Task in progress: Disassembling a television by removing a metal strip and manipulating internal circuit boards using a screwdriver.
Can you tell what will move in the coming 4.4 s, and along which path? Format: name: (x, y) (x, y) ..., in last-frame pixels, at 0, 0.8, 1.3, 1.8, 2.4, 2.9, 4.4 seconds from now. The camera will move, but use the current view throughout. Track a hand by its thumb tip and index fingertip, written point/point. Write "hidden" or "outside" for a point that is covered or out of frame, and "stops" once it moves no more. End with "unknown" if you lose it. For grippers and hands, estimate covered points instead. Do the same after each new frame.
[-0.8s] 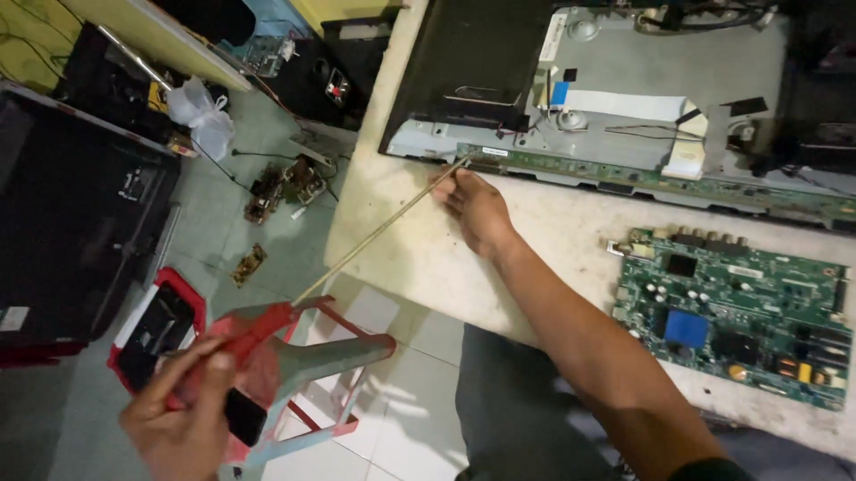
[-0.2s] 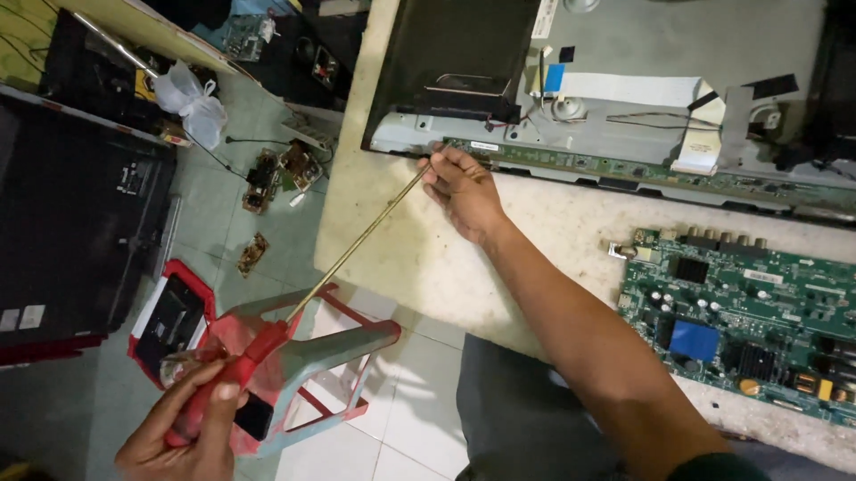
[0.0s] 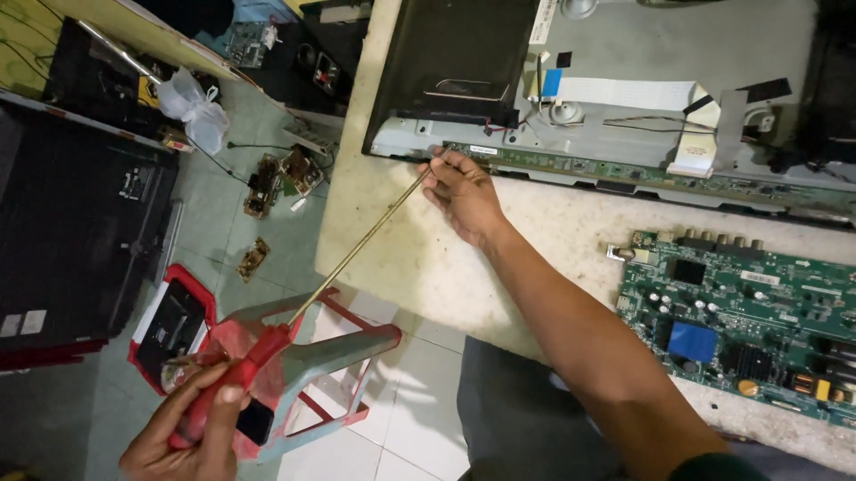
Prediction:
long red-handled screwdriver: (297, 317) (286, 299) (284, 304) (282, 299) (280, 298) (270, 289) outside
left hand: (239, 381)/(226, 367) (226, 356)/(219, 332) (222, 396)/(195, 353) (229, 388)/(189, 342) (170, 366)/(190, 342) (153, 355)/(166, 333) (494, 309)/(486, 271)
right hand: (435, 161)/(432, 155) (442, 153)/(441, 161) (435, 158)/(434, 175) (433, 151)/(436, 170) (433, 147)/(437, 158) (435, 154)/(425, 157) outside

